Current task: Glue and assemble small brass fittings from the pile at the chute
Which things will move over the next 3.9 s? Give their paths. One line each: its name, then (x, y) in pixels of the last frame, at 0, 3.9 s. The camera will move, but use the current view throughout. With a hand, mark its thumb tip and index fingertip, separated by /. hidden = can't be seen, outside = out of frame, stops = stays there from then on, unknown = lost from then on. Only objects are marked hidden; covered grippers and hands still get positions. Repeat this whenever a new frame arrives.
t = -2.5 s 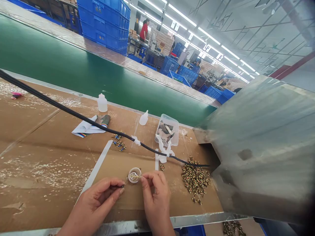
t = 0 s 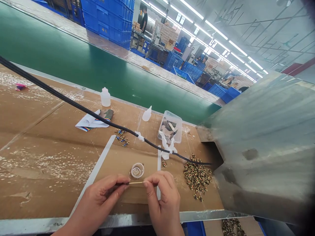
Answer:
thin wooden toothpick: (137, 183) (141, 173)
right hand: (151, 180)/(147, 186) (166, 177)/(161, 177)

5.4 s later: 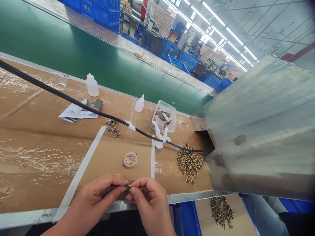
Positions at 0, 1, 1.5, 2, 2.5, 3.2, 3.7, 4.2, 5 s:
small blue insert: (127, 186) (128, 193) (128, 190) (127, 191) (126, 195) (126, 196) (126, 197) (126, 197) (128, 192)
small brass fitting: (130, 187) (130, 191) (131, 189) (130, 190) (129, 193) (129, 195) (129, 196) (129, 196) (131, 191)
left hand: (124, 188)/(128, 188) (123, 192)/(128, 197) (125, 189)/(127, 194) (122, 192)/(123, 200) (120, 195)/(118, 205) (119, 195)/(119, 203) (119, 196)/(119, 204) (120, 195)/(119, 204) (125, 192)/(125, 195)
right hand: (132, 187)/(130, 191) (133, 192)/(131, 197) (132, 189)/(131, 195) (130, 190)/(130, 195) (130, 195)/(127, 202) (131, 196)/(127, 201) (131, 196)/(127, 202) (131, 195)/(127, 201) (133, 193)/(130, 194)

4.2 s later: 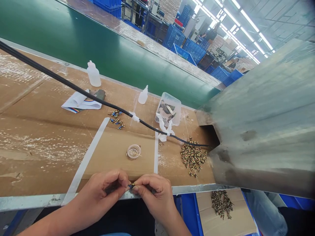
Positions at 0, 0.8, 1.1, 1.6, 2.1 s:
left hand: (123, 185)/(123, 193) (129, 182)/(128, 185) (130, 183)/(130, 184) (128, 184)/(131, 185) (129, 183)/(133, 182)
right hand: (135, 185)/(131, 191) (136, 183)/(134, 185) stops

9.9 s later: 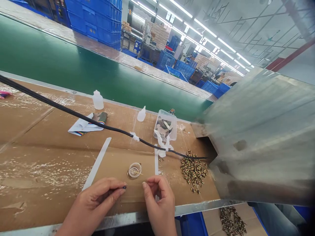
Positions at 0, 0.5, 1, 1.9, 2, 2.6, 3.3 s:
thin wooden toothpick: (137, 173) (137, 172) (138, 171) (133, 183) (132, 185) (133, 183) (139, 172)
left hand: (124, 191)/(127, 189) (122, 190)/(124, 184) (124, 187)/(125, 182) (123, 187)/(125, 183) (123, 188)/(125, 183) (125, 188)/(128, 185) (123, 188)/(126, 184)
right hand: (145, 184)/(144, 184) (142, 175)/(138, 174) (147, 172)/(143, 174) (144, 186)/(139, 189) (143, 189)/(138, 191) (146, 185)/(141, 188) (148, 173)/(145, 175)

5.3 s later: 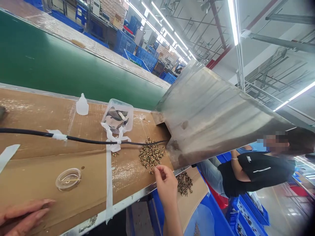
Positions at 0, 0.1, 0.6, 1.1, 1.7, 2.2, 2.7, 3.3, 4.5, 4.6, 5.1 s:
small blue insert: hidden hidden hidden (55, 213) (57, 220) (53, 222) (55, 224) (54, 227) (56, 228) (57, 228) (59, 224)
small brass fitting: hidden hidden (149, 171) (136, 178) (60, 217) (57, 220) (60, 221) (60, 222) (60, 224) (60, 224) (63, 220)
right hand: (156, 168)/(153, 169) (158, 169)/(155, 169) (152, 174)/(148, 171) (136, 179)/(133, 178) (57, 217)/(66, 215) (54, 222)/(62, 224) (59, 222)/(64, 225) (57, 225)/(60, 233) (62, 224)/(55, 235) (62, 225)/(56, 234) (65, 221)/(59, 229)

